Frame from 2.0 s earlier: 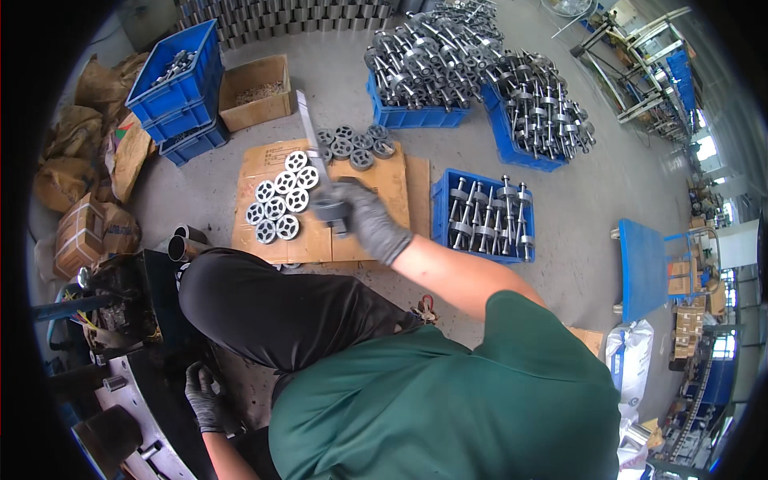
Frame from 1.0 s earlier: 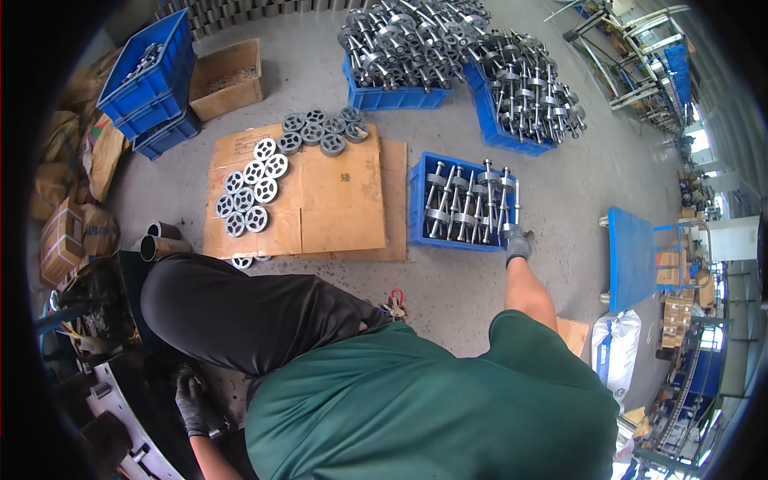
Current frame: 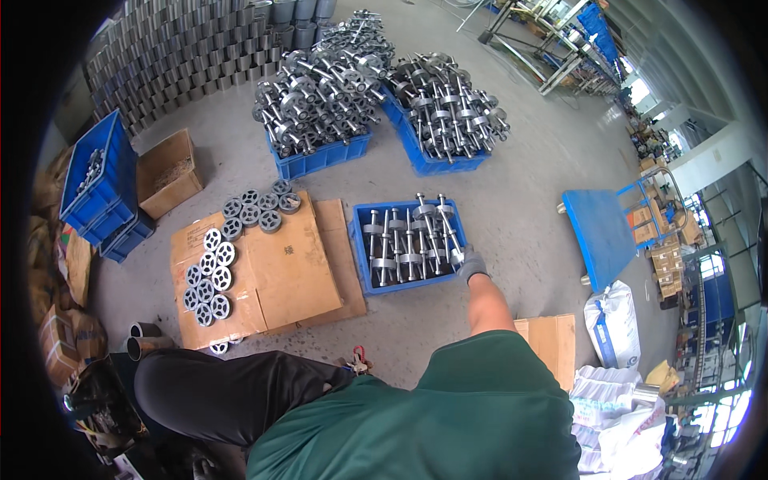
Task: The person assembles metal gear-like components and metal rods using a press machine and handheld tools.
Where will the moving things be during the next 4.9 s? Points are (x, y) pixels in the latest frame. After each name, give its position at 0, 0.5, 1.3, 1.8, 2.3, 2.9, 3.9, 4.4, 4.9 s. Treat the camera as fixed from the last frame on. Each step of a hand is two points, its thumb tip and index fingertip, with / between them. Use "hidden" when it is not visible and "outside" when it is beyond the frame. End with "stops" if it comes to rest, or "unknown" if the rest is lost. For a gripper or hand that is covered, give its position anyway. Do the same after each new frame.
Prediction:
steel shaft with fitted wheel: (454, 240) (451, 243) (461, 239) (472, 226) hidden hidden hidden hidden hidden
left hand: (214, 466)/(203, 454) (210, 465)/(200, 457) (204, 468)/(201, 461) (191, 455)/(186, 446) unknown
right hand: (465, 244)/(460, 256) (461, 250)/(462, 256) (462, 255)/(471, 250) (453, 236)/(461, 229) (148, 344)/(143, 336) (157, 430)/(158, 429) (154, 419)/(156, 416) (133, 470)/(127, 473) (121, 466)/(116, 468)

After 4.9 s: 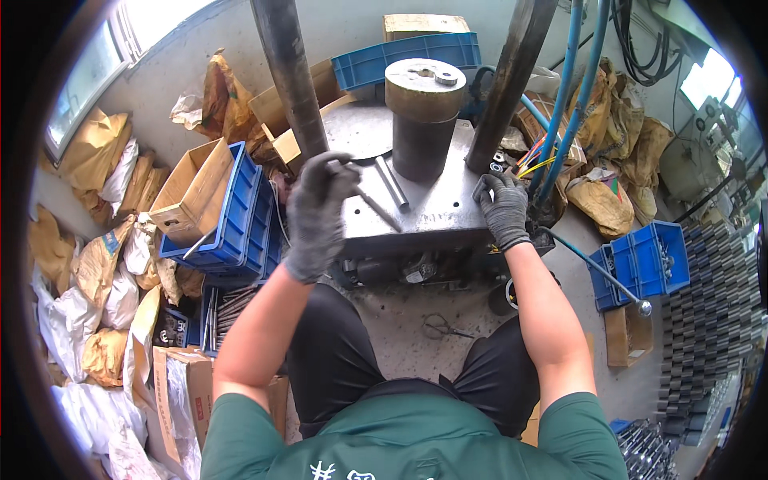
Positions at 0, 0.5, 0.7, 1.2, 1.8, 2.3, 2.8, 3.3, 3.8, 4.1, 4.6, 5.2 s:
stepped steel shaft: (370, 202) (455, 177) (488, 203) (500, 218) (613, 357) (558, 447) (533, 452) (562, 471) (574, 470) (574, 467) (579, 455) (578, 461)
small steel collar: (490, 192) (525, 186) (531, 180) (524, 207) (617, 359) hidden hidden hidden (577, 475) (576, 471) (582, 457) hidden
left hand: (352, 175)/(348, 156) (447, 207)/(445, 191) (464, 231)/(462, 218) (467, 246)/(473, 232) (560, 339)/(572, 260) (669, 305)/(695, 245) (682, 279)/(709, 209) (650, 339)/(668, 293) (588, 333)/(603, 296) (550, 314)/(563, 276) (498, 269)/(513, 230) (383, 297)/(389, 290)
right hand: (487, 192)/(488, 179) (525, 184)/(524, 176) (537, 185)/(537, 170) (531, 192)/(515, 183) (635, 355)/(614, 326) (566, 433)/(558, 436) (529, 448)/(537, 447) (562, 459)/(562, 461) (578, 462)/(576, 463) (576, 459)/(574, 459) (578, 444)/(578, 446) (575, 444)/(563, 454)

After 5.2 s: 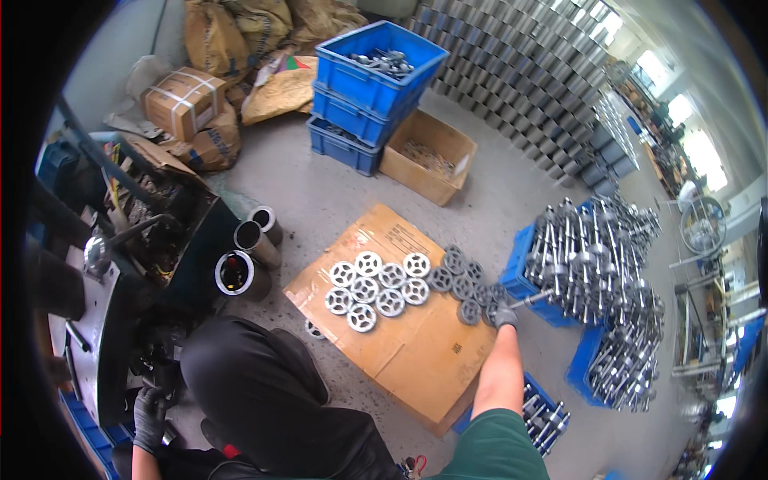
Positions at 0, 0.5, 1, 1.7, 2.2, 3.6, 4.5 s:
stepped steel shaft: (522, 302) (483, 341) (456, 355) (493, 358) (454, 401) (121, 349) hidden
small steel collar: hidden hidden hidden (505, 354) (469, 402) (112, 344) hidden
spoked metal wheel: hidden hidden hidden (452, 361) (344, 393) (158, 365) hidden
bunch of dark gray spoked wheels: (468, 286) (439, 316) (412, 349) (280, 404) stops
left hand: (163, 403)/(160, 393) (166, 407)/(163, 395) (172, 406)/(168, 390) (171, 428)/(166, 408) (140, 397)/(129, 375) (136, 351)/(145, 348) unknown
right hand: (498, 295)/(501, 310) (459, 330)/(471, 333) (444, 341)/(465, 352) (453, 356)/(447, 351) (348, 379)/(343, 330) (145, 250)/(150, 221) (138, 261)/(146, 233)

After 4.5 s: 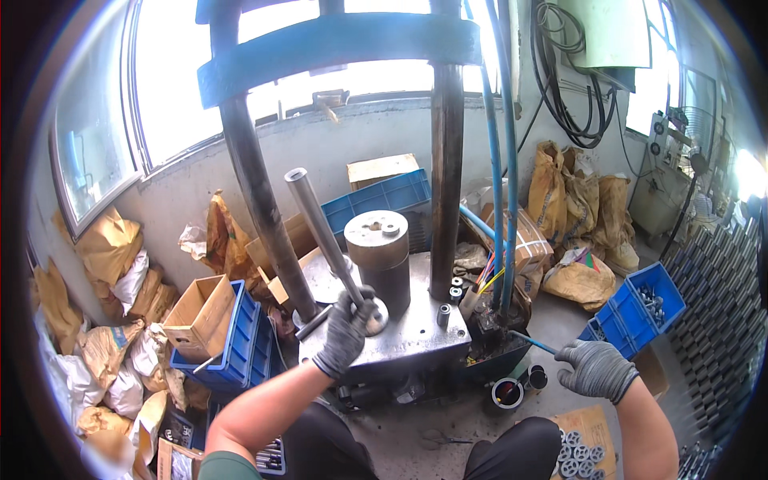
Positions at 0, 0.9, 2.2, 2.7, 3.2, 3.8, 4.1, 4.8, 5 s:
stepped steel shaft: (348, 281) (366, 184) stops
long steel tube sleeve: (313, 216) (352, 121) (363, 125) stops
small steel collar: (340, 266) (362, 158) (366, 166) (367, 165) (365, 164) (367, 168) stops
spoked metal wheel: (371, 316) (377, 217) stops
blue lever with chrome ball knob: (546, 348) (547, 347) (542, 371) (542, 369) (541, 370) (548, 318) (547, 313) (539, 359) (542, 360)
left hand: (373, 302)/(369, 293) (382, 200)/(380, 199) (377, 187)/(379, 190) stops
right hand: (563, 372)/(562, 358) (554, 377)/(555, 364) (554, 420)/(560, 417) (554, 417)/(563, 415) (556, 416)/(563, 415) (586, 277)/(583, 265) (578, 271)/(572, 257) (566, 406)/(558, 393) (565, 411)/(557, 403)

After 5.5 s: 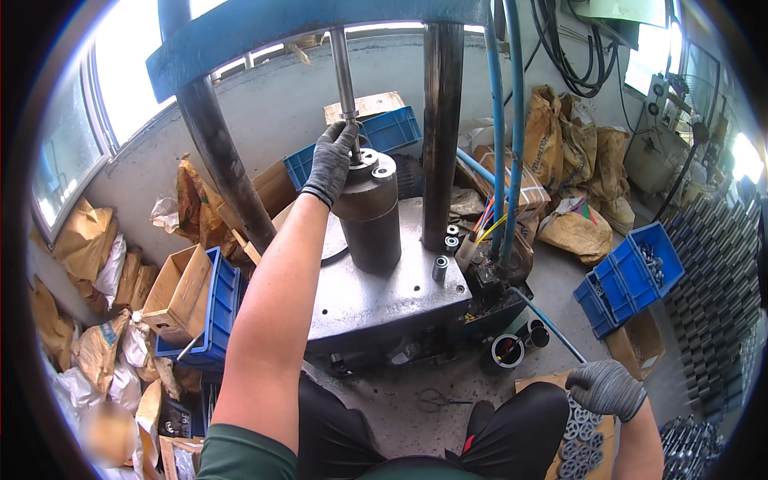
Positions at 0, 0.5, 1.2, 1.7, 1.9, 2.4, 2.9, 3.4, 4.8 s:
blue lever with chrome ball knob: (556, 330) (556, 327) (558, 329) (558, 328) (558, 324) (578, 252) (577, 246) (579, 253) (581, 318)
left hand: (356, 123)/(360, 125) (353, 124)/(361, 132) (354, 125)/(361, 133) (353, 125)/(360, 132) (353, 125)/(359, 133) (354, 120)/(357, 128) (342, 121)/(348, 125) (345, 129)/(346, 120) (399, 207)/(403, 197)
right hand: (574, 390)/(571, 386) (577, 385)/(569, 376) (578, 382)/(569, 373) (580, 379)/(569, 370) (581, 375)/(570, 365) (592, 181)/(593, 180) (586, 173)/(589, 180) (590, 182)/(594, 187) (404, 236)/(402, 221)

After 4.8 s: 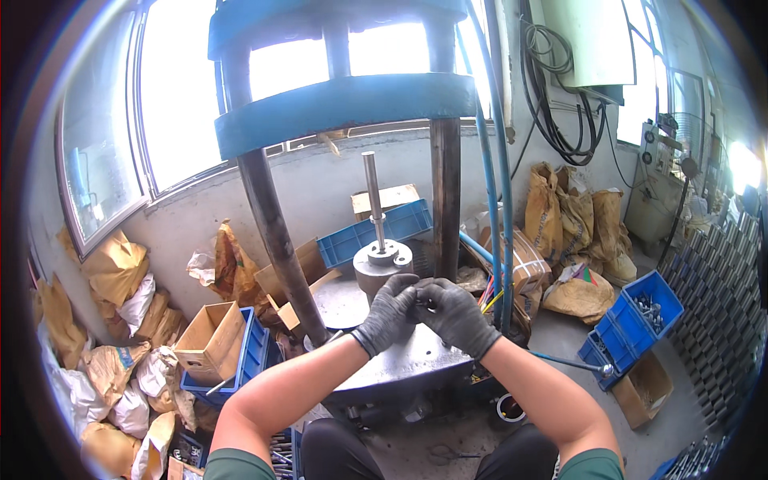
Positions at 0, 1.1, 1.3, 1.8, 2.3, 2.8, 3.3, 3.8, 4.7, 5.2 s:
stepped steel shaft: (380, 235) (370, 240) (368, 229) (378, 226) (385, 226) (388, 226) (390, 228) stops
long steel tube sleeve: (373, 184) (325, 198) (304, 190) (322, 174) (335, 168) (349, 159) (355, 154) (391, 145) stops
spoked metal wheel: (383, 253) (378, 244) (375, 230) (382, 230) (389, 229) (391, 227) (393, 228) stops
blue lever with chrome ball knob: (564, 361) (564, 361) (564, 361) (564, 361) (564, 361) (554, 363) (546, 310) (550, 328) (549, 380) (550, 380)
left hand: (415, 286)/(418, 278) (349, 214)/(356, 224) (330, 197)/(346, 208) (347, 191)/(359, 205) (355, 187)/(366, 201) (370, 181)/(375, 196) (366, 178)/(375, 196) (394, 173)/(396, 191) stops
right hand: (418, 308)/(417, 297) (392, 260)/(395, 257) (394, 258)/(397, 253) (397, 257)/(401, 240) (408, 272)/(409, 257) (579, 382)/(583, 380) (552, 262)/(556, 256) (567, 298)/(568, 291) (565, 430)/(561, 425) (568, 430)/(564, 427)

